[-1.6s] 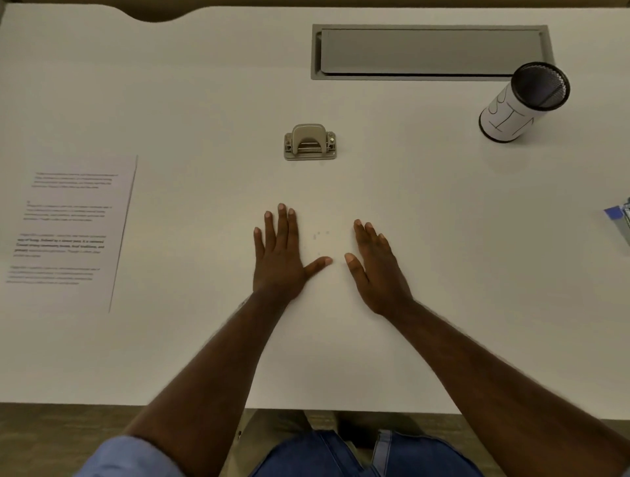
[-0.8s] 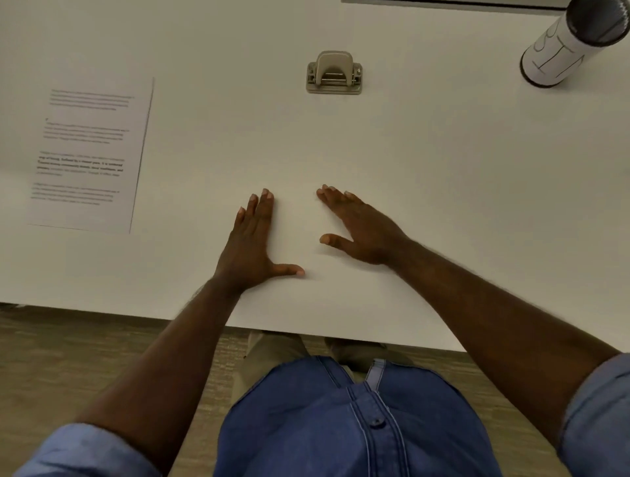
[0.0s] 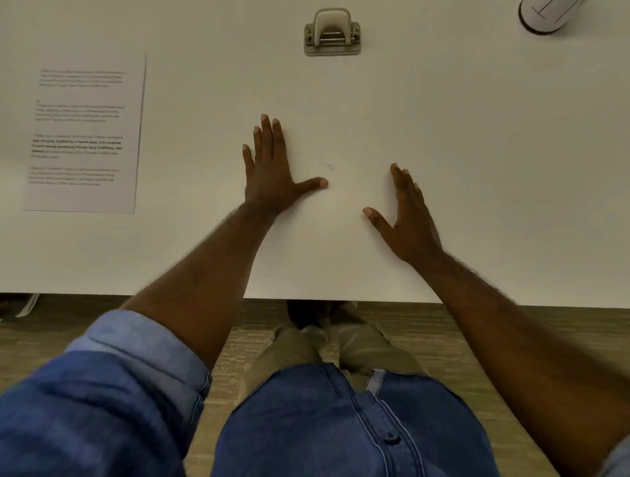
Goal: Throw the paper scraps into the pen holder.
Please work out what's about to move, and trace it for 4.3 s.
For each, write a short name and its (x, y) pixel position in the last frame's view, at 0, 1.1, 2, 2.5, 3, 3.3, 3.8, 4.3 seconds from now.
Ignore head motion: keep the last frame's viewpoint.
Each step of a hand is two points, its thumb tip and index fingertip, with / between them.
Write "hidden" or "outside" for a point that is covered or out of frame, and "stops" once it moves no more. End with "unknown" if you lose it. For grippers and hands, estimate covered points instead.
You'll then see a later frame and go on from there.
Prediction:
small white paper scraps: (330, 166) (330, 166) (330, 166) (330, 166) (339, 162) (345, 158) (379, 163) (377, 174)
left hand: (330, 180)/(272, 125) (286, 238)/(253, 181) (317, 184)/(289, 136) (305, 149)/(272, 117) (284, 171)/(256, 143) (294, 179)/(280, 151) (340, 171)/(328, 161) (339, 161)/(334, 164)
right hand: (368, 208)/(397, 169) (339, 184)/(351, 147) (348, 185)/(344, 154) (348, 178)/(351, 155) (345, 181)/(334, 185) (345, 159)/(341, 156) (381, 161)/(385, 154) (382, 169)/(386, 163)

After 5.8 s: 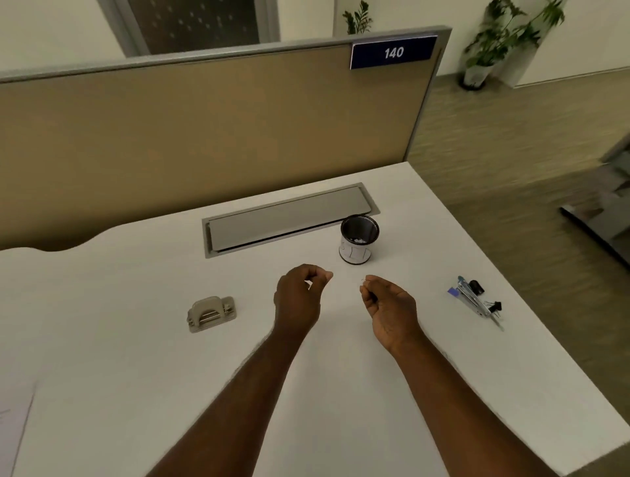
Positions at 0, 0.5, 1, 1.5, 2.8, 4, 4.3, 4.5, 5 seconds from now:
small white paper scraps: (363, 283) (365, 225) hidden hidden hidden hidden hidden hidden hidden
small white paper scraps: (331, 274) (352, 222) hidden hidden hidden hidden hidden hidden hidden
tiny white paper scrap: hidden hidden hidden hidden hidden (222, 433) (233, 421) (241, 414) (259, 395)
left hand: (331, 266)/(330, 274) (351, 215)/(352, 220) (360, 224)/(355, 221) (361, 222)/(363, 216) (231, 376)/(228, 356) (211, 470)/(181, 422) (210, 470)/(180, 422) (210, 471)/(179, 422) (233, 437)/(205, 390)
right hand: (366, 278)/(368, 274) (367, 226)/(365, 223) (369, 215)/(371, 213) (374, 213)/(373, 212) (274, 378)/(273, 363) (234, 425)/(227, 430) (236, 426)/(227, 424) (239, 429)/(229, 424) (271, 379)/(267, 384)

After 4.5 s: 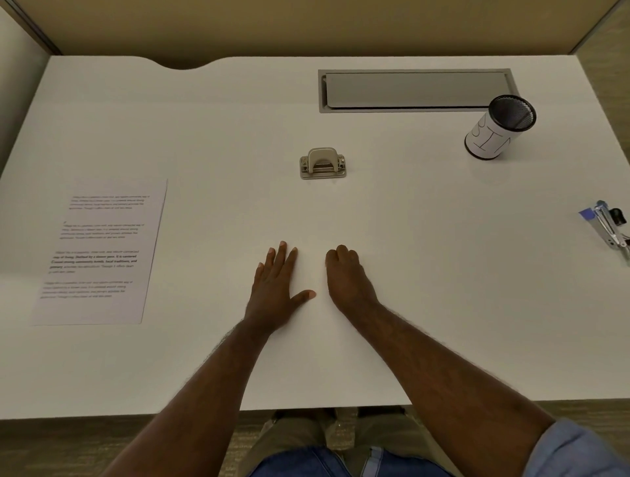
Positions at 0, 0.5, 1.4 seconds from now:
tiny white paper scrap: (350, 254) (375, 241) (528, 96)
left hand: (314, 289)/(290, 246) (340, 269)/(319, 225) (388, 231)/(372, 192)
right hand: (342, 267)/(332, 261) (387, 231)/(388, 232) (534, 94)/(526, 101)

